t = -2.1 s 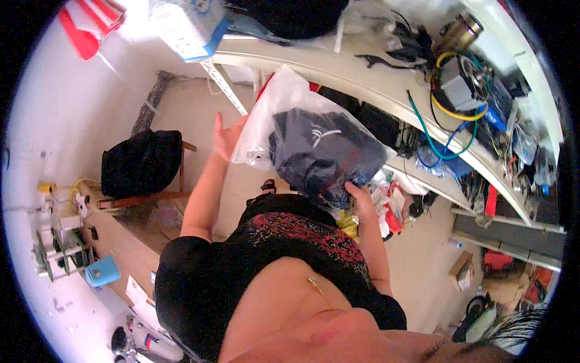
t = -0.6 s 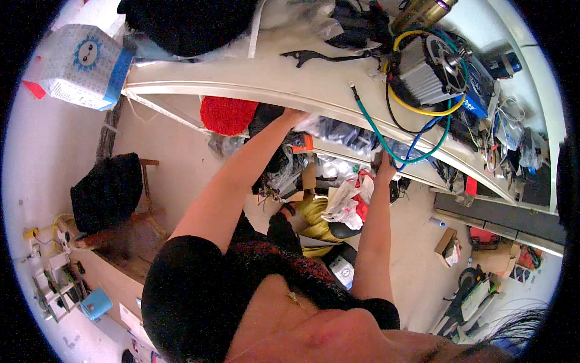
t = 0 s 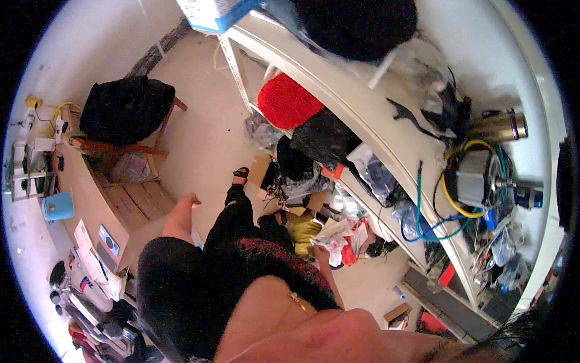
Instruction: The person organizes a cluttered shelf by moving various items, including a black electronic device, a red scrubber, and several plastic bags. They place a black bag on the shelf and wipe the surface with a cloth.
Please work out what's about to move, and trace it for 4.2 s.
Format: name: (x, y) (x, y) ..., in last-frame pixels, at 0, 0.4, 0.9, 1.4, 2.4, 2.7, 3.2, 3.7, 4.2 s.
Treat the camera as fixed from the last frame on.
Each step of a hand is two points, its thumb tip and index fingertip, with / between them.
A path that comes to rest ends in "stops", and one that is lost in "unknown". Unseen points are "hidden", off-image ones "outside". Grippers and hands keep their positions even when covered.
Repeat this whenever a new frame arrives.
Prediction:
red shaggy seat cover: (287, 102) (291, 97) (298, 94) (274, 162) (278, 146) (270, 162) (270, 177) (308, 189) (389, 172)
gray-brown cleaning cloth: (340, 235) (306, 244) (300, 252) (303, 206) (322, 194) (324, 201) (327, 212) (329, 221) (394, 199)
left hand: (192, 194)/(195, 201) (276, 115)/(271, 117) (294, 93)/(301, 89) (261, 177)/(270, 167) (242, 163)/(248, 144) (229, 168)/(234, 147) (229, 167)/(244, 139) (269, 201)/(276, 188) (370, 168)/(358, 157)
right hand: (313, 247)/(314, 247) (308, 238)/(308, 238) (300, 243)/(301, 245) (311, 184)/(303, 178) (312, 195)/(323, 176) (303, 191)/(312, 174) (302, 201)/(315, 179) (346, 200)/(344, 196) (401, 192)/(409, 190)

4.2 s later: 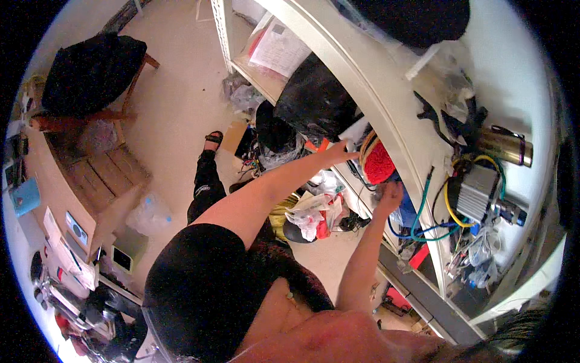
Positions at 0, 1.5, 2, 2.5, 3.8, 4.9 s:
black plastic bag: (315, 102) (257, 110) (254, 122) (248, 152) (259, 195) hidden
gray-brown cleaning cloth: (380, 191) (270, 207) (271, 176) (281, 188) (274, 227) hidden
left hand: (359, 155)/(346, 140) (232, 133)/(234, 131) (241, 167)/(247, 166) (223, 114)/(234, 132) (256, 162)/(254, 168) (127, 134)/(143, 120)
right hand: (389, 184)/(397, 183) (273, 202)/(274, 199) (284, 154)/(276, 154) (270, 206)/(266, 199) (276, 232)/(275, 216) (357, 268)/(390, 212)

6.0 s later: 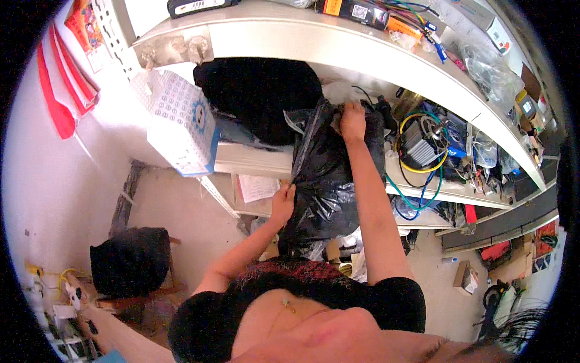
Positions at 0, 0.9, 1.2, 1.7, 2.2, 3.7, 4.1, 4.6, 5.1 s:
black plastic bag: (328, 177) (335, 182) (343, 177) (336, 173) (341, 164) (345, 201) (368, 208) (359, 212) (359, 212)
black mesh seat cover: hidden hidden hidden hidden hidden (273, 214) (299, 222) (323, 210) (290, 193)
gray-brown cleaning cloth: (338, 120) (332, 146) hidden hidden hidden hidden hidden (346, 209) (327, 219)
left hand: (292, 185)/(291, 191) (317, 151)/(302, 151) (306, 146)/(297, 153) (303, 143)/(295, 150) (306, 144)/(299, 153) (281, 204)/(274, 202) (280, 214)/(272, 213) (314, 171)/(310, 171) (313, 186)/(310, 185)
right hand: (344, 111)/(344, 104) (336, 137)/(335, 127) (328, 144)/(323, 130) (352, 171)/(345, 158) (339, 218)/(330, 205) (338, 204)/(340, 197) (371, 206)/(376, 200) (345, 197)/(351, 189) (323, 203)/(329, 193)

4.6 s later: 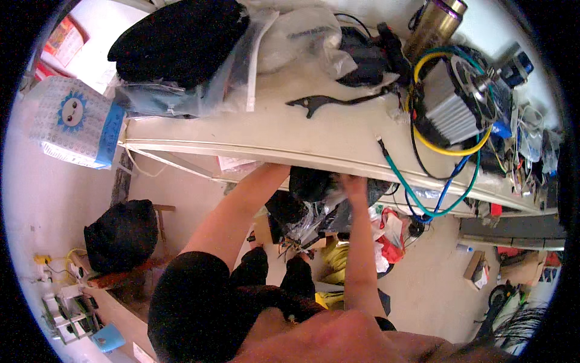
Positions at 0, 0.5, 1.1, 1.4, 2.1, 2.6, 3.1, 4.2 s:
black mesh seat cover: (311, 181) (270, 159) (268, 159) (268, 163) (257, 235) (268, 168) (343, 158) (257, 12)
gray-brown cleaning cloth: (339, 184) (314, 195) (304, 253) (299, 273) (315, 277) (302, 247) (340, 240) (311, 274)
left hand: (299, 131)/(297, 130) (298, 150)/(298, 148) (252, 134)/(249, 126) (248, 144)/(247, 135) (231, 234)/(240, 219) (168, 178)/(172, 135) (183, 38)/(180, 30) (176, 26)/(181, 20)
right hand: (338, 169)/(347, 158) (309, 173)/(318, 160) (303, 242)/(304, 240) (298, 262)/(299, 259) (296, 262)/(311, 228) (308, 228)/(309, 196) (361, 205)/(365, 188) (331, 259)/(354, 190)

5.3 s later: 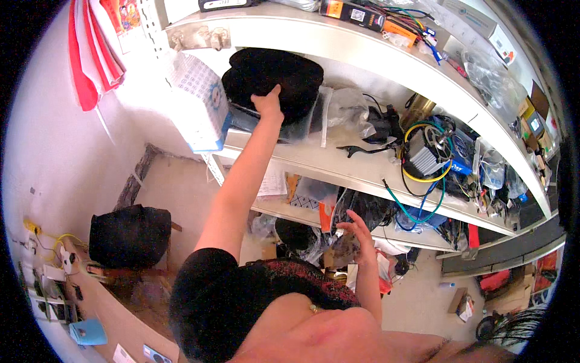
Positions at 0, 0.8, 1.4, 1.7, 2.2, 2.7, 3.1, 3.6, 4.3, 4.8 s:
black mesh seat cover: (274, 83) (315, 109) (317, 147) (322, 158) (326, 168) (322, 167) (330, 169) (338, 144) (279, 85) (267, 84)
gray-brown cleaning cloth: (345, 248) (341, 253) (319, 217) (321, 221) (323, 244) (340, 226) (341, 229) (331, 226) (310, 129) (306, 128)
left hand: (275, 83)/(259, 82) (302, 130)/(318, 96) (311, 185)/(326, 171) (352, 183)/(362, 163) (343, 169)/(351, 150) (337, 186)/(348, 165) (316, 183)/(329, 163) (296, 136)/(294, 125) (246, 67)/(230, 69) (249, 76)/(217, 83)
right hand: (353, 226)/(348, 212) (350, 231)/(345, 225) (331, 188)/(327, 187) (330, 196)/(330, 192) (321, 223)/(311, 222) (352, 202)/(348, 200) (357, 207)/(353, 210) (348, 196)/(341, 198) (315, 94)/(312, 99) (304, 94)/(303, 105)

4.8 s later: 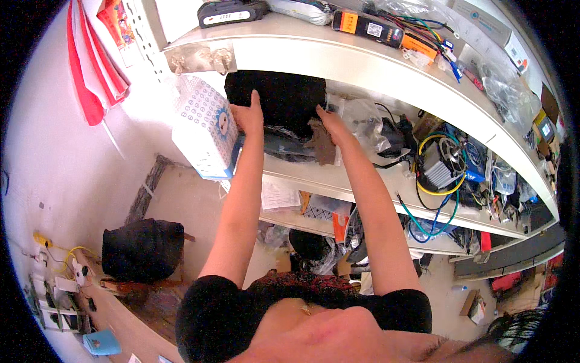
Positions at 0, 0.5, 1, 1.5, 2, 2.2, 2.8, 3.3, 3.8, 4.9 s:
gray-brown cleaning cloth: (321, 142) (338, 195) (348, 268) (355, 301) (336, 281) (334, 281) (355, 286) (322, 271) (290, 294) (304, 305)
frosted plastic pouch with gray contents: (330, 205) (330, 205) (330, 205) (330, 205) (330, 205) (330, 205) (330, 205) (330, 205) (330, 205) (305, 211)
left hand: (259, 91)/(226, 98) (305, 161)/(310, 132) (347, 101)/(343, 89) (359, 111)/(357, 108) (344, 262)/(351, 257) (340, 262)/(350, 258) (347, 281)/(349, 275) (323, 266)/(319, 263) (286, 292)/(286, 289) (299, 304)/(300, 300)
right hand: (318, 106)/(316, 118) (344, 162)/(335, 161) (359, 244)/(351, 243) (368, 291)/(363, 287) (352, 262)/(342, 260) (345, 262)/(334, 260) (412, 296)/(411, 290) (361, 280)/(361, 272) (332, 250)/(333, 246) (318, 218)/(317, 223)

